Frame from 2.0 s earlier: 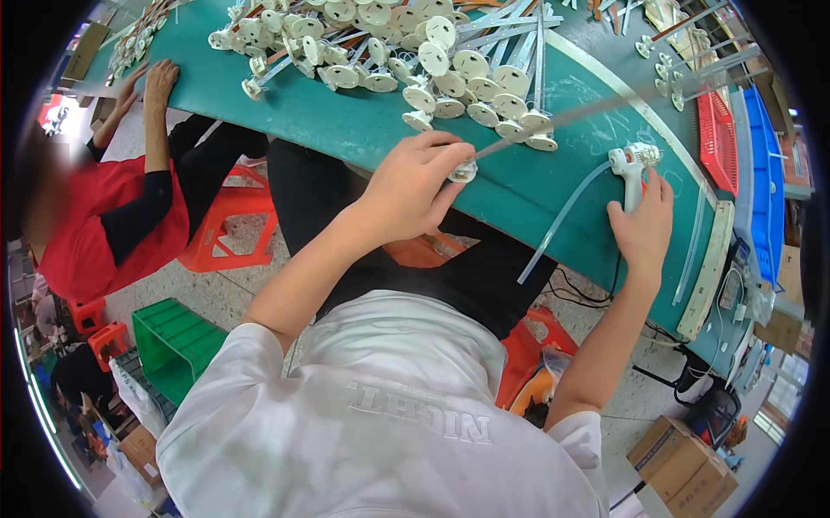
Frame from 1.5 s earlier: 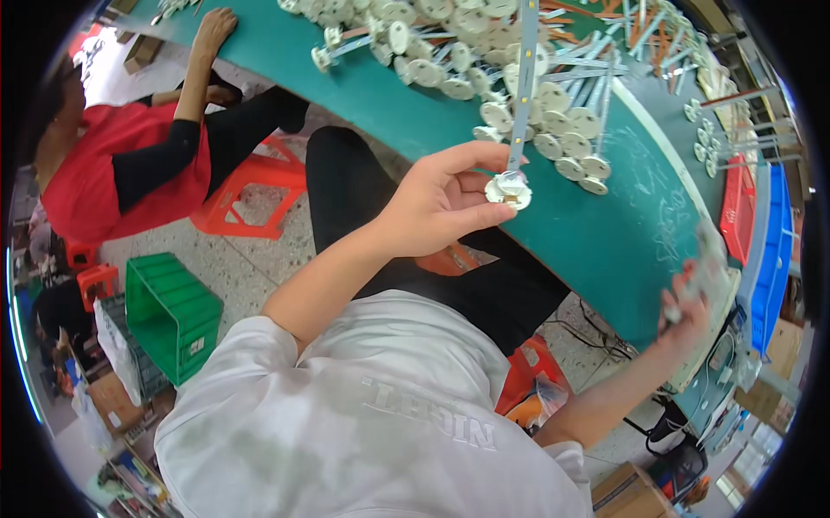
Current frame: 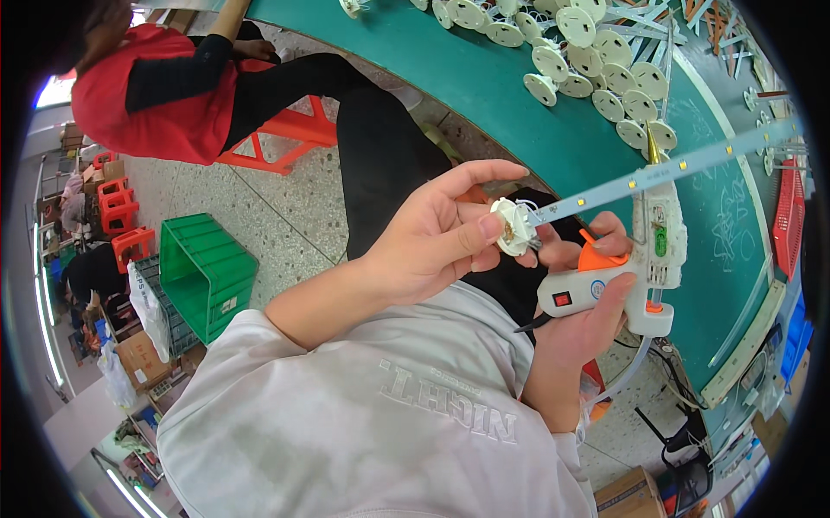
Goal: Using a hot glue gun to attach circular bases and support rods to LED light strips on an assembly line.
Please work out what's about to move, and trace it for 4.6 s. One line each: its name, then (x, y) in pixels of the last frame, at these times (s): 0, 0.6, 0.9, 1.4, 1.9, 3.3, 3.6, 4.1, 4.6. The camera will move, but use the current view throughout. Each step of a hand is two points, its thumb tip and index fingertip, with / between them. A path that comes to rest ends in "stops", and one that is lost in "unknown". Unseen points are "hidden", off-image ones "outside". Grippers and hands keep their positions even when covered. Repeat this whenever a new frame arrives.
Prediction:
LED strip with round white base: (635, 183) (601, 192) (623, 198) (652, 184) (629, 214) (629, 235) (631, 235) (639, 238) (639, 222)
white hot glue gun: (648, 259) (615, 340) (594, 323) (613, 309) (605, 306) (588, 312) (586, 313) (582, 316) (582, 321)
left hand: (504, 213)/(522, 171) (468, 169)/(506, 149) (508, 217)/(525, 154) (499, 209)/(514, 149) (503, 229)/(515, 148) (498, 247)/(515, 166) (499, 246)/(513, 165) (496, 226)/(509, 154) (484, 187)/(523, 186)
right hand: (636, 280)/(598, 244) (585, 370)/(582, 348) (550, 349)/(557, 312) (568, 320)/(570, 295) (566, 324)/(572, 293) (547, 324)/(555, 298) (547, 326)/(553, 299) (548, 329)/(555, 303) (549, 333)/(555, 306)

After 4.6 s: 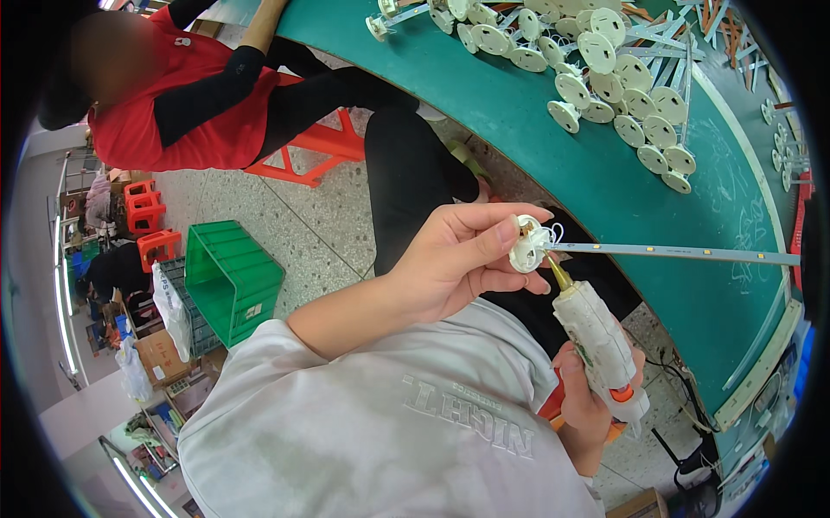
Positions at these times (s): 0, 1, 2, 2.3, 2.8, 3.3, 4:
LED strip with round white base: (655, 250) (655, 255) (642, 38) (683, 83) (756, 359) hidden hidden
white hot glue gun: (597, 344) (591, 345) (734, 256) (729, 245) stops
left hand: (508, 217)/(545, 213) (491, 213)/(546, 232) (432, 140)/(455, 115) (473, 159)/(482, 122) (653, 309)/(678, 263) (521, 99)/(500, 111) (529, 101)/(505, 112)
right hand: (566, 355)/(573, 330) (561, 359)/(570, 337) (720, 263)/(727, 263) (720, 270)/(746, 256) (712, 302)/(729, 292) unknown

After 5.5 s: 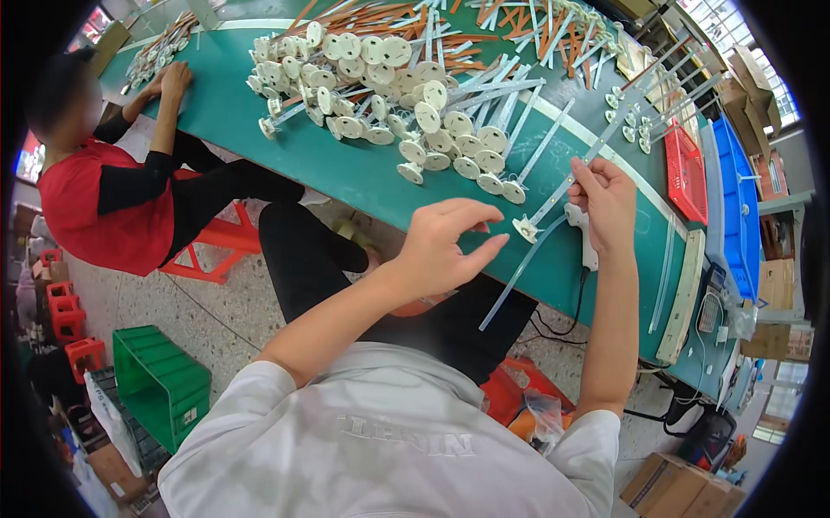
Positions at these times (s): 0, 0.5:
left hand: (503, 237)/(501, 220) (478, 248)/(470, 198)

